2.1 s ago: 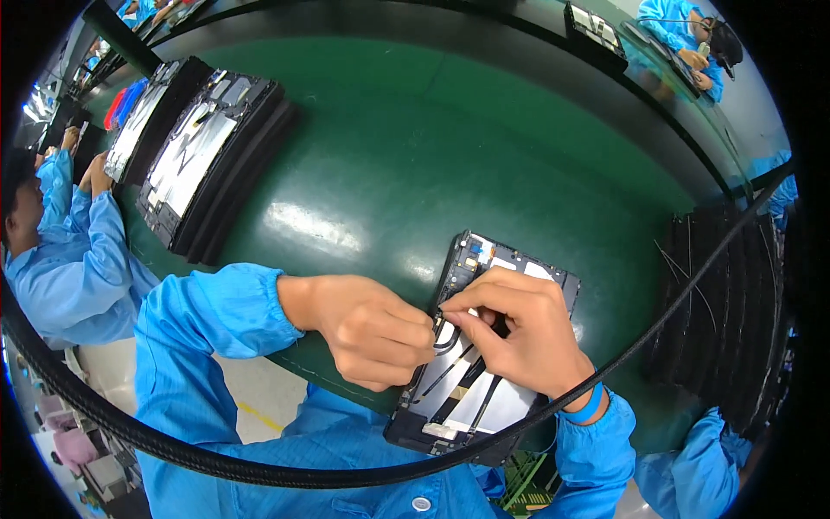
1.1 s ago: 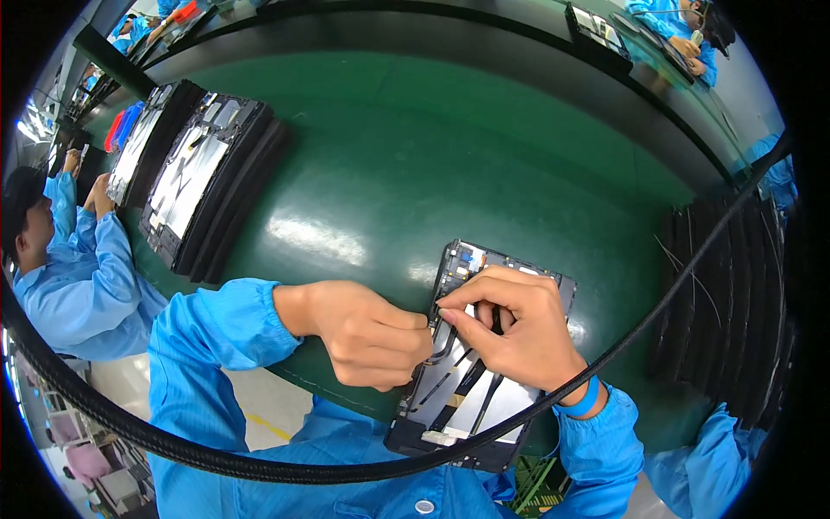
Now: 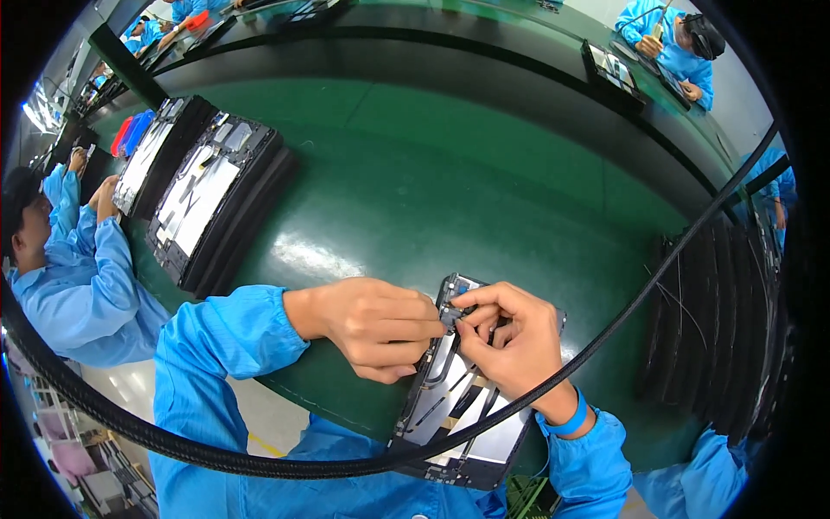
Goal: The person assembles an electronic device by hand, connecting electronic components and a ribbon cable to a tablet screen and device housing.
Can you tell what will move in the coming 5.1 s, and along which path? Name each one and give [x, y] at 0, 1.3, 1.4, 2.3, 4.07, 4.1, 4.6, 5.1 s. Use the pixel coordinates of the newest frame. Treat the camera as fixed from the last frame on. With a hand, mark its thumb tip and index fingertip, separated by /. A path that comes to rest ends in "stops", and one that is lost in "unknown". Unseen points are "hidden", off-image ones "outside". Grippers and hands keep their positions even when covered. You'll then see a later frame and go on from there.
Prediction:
open tablet assembly with ribbon cables: [477, 385] [526, 154] [516, 124] [428, 100] stops
open tablet assembly with ribbon cables: hidden [757, 339] [757, 339] [508, 376] [475, 381] stops
left hand: [413, 359]/[414, 339] [483, 206]/[532, 210] [483, 177]/[525, 174] [471, 293]/[489, 238] [428, 342]/[504, 279] [428, 341]/[503, 279] [431, 341]/[493, 300] [431, 341]/[464, 337]
right hand: [466, 331]/[459, 304] [716, 419]/[749, 384] [717, 417]/[752, 378] [464, 449]/[446, 426] [502, 338]/[519, 340] stops

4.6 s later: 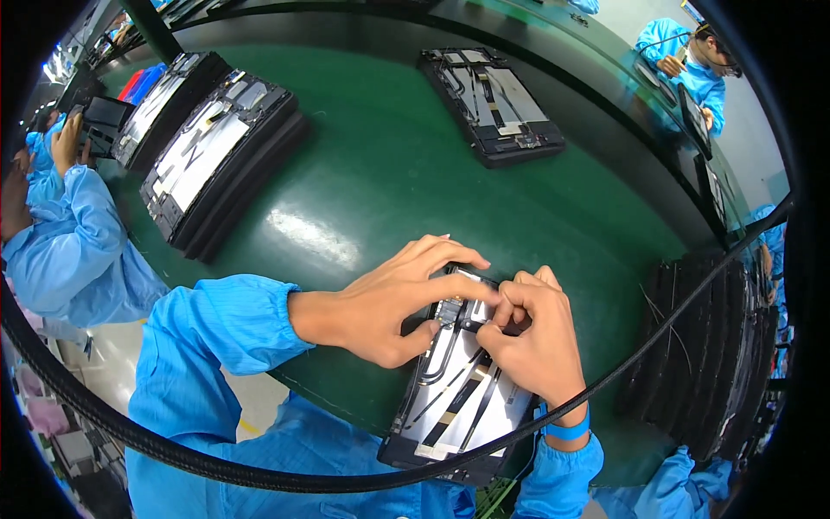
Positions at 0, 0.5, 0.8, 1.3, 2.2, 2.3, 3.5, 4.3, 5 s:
left hand: [423, 327]/[492, 293] [423, 328]/[458, 327] [423, 332]/[455, 332] [414, 340]/[436, 331] [431, 376]/[444, 333] [427, 375]/[440, 335] [454, 440]/[479, 427] [480, 413]/[497, 387] [495, 404]/[496, 386]
right hand: [490, 329]/[511, 331] [489, 334]/[509, 335] [494, 356]/[511, 352] [495, 365]/[506, 362] [528, 366]/[544, 367] [530, 367]/[547, 371] [529, 374]/[542, 371] [529, 371]/[550, 374] [521, 338]/[527, 324]

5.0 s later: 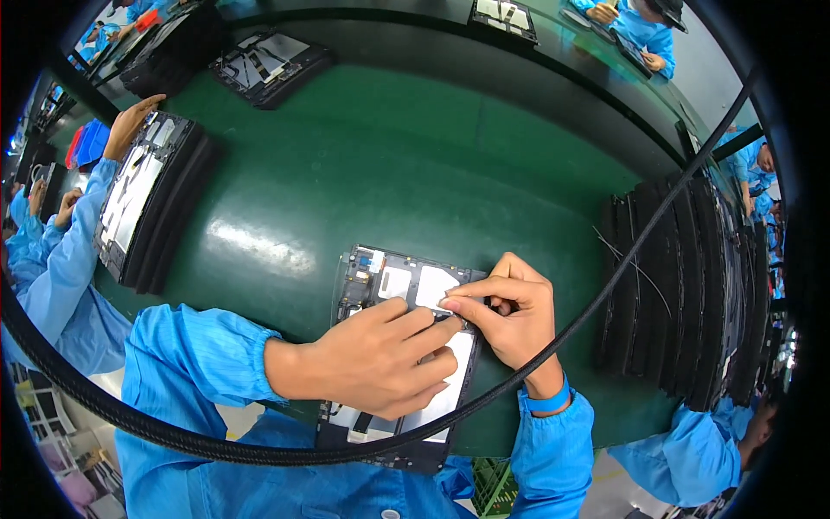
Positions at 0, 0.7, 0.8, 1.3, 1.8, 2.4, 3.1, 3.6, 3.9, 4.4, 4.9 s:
open tablet assembly with ribbon cables: [403, 358] [396, 351] [395, 351] [396, 349] [400, 350] [397, 350] [368, 359] [378, 352] [387, 348] stops
left hand: [434, 378]/[426, 359] [424, 375]/[419, 349] [423, 375]/[418, 349] [426, 374]/[416, 353] [418, 357]/[414, 337] [341, 280]/[355, 234] [340, 302]/[342, 242] [300, 392]/[305, 404] [310, 405]/[314, 408] [310, 385]/[317, 378] [307, 365]/[317, 361]
right hand: [449, 302]/[453, 286] [458, 324]/[459, 261] [459, 323]/[457, 266] [461, 325]/[459, 267] [462, 324]/[463, 267] [472, 320]/[474, 261] [427, 332]/[425, 292] [360, 356]/[356, 350] [354, 343]/[353, 333] [344, 339]/[351, 327] [340, 337]/[345, 328]

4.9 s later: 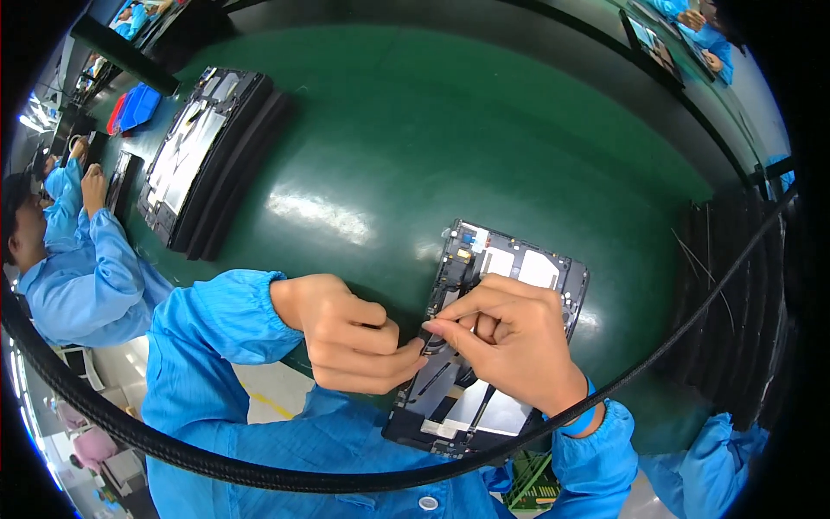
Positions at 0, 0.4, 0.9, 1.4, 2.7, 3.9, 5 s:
open tablet assembly with ribbon cables: [488, 340] [488, 341] [490, 343] [490, 341] [487, 348] [464, 330] [490, 42]
open tablet assembly with ribbon cables: hidden hidden hidden hidden hidden [783, 330] [777, 298]
left hand: [395, 357]/[409, 353] [392, 358]/[408, 352] [402, 360]/[417, 356] [402, 338]/[416, 333] [415, 304]/[436, 293] [403, 391]/[425, 372] [468, 180]/[522, 164]
right hand: [439, 328]/[446, 318] [435, 328]/[444, 319] [438, 324]/[451, 318] [441, 309]/[443, 296] [473, 280]/[477, 274] [536, 298]/[546, 270] unknown

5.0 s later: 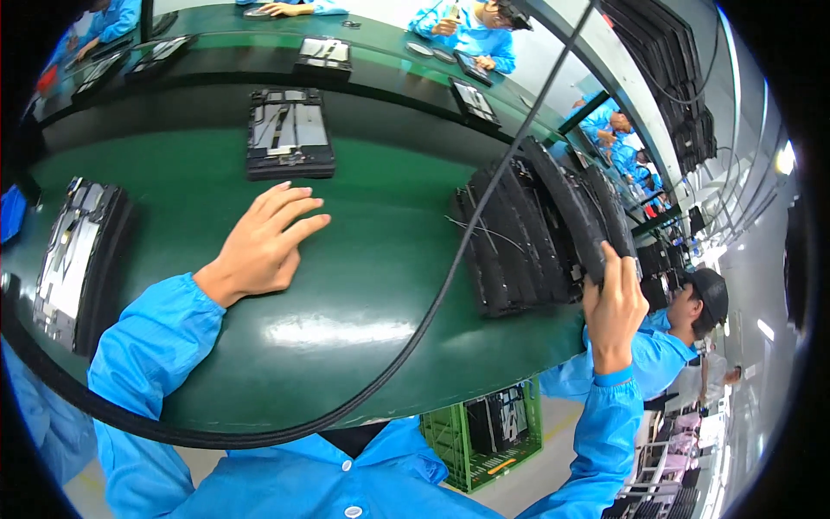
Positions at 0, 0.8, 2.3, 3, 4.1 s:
open tablet assembly with ribbon cables: [571, 210] [334, 354] [334, 356] [338, 350] [359, 352]
left hand: [285, 245]/[320, 220] [294, 297]/[301, 235] [288, 330]/[320, 253] [291, 351]/[309, 328] [335, 374]/[391, 345]
right hand: [597, 282]/[610, 237] [333, 430]/[323, 405] [353, 322]/[362, 312] [361, 332]/[366, 323] [397, 322]/[405, 321]

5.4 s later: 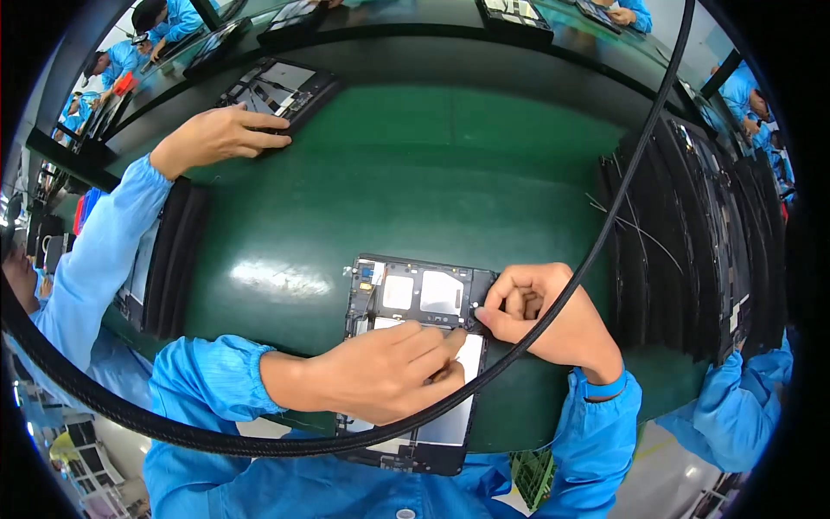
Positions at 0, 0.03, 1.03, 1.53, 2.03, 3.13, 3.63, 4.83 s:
left hand: [431, 391]/[445, 364] [429, 391]/[444, 364] [441, 386]/[443, 359] [444, 389]/[438, 365] [425, 368]/[431, 346] [340, 406]/[334, 399] [339, 427]/[335, 413] [340, 394]/[339, 383]
right hand: [485, 327]/[488, 321] [483, 323]/[488, 316] [477, 336]/[468, 262] [475, 340]/[467, 271] [477, 336]/[471, 270] [396, 371]/[388, 362] [405, 361]/[382, 354] [395, 358]/[371, 346]

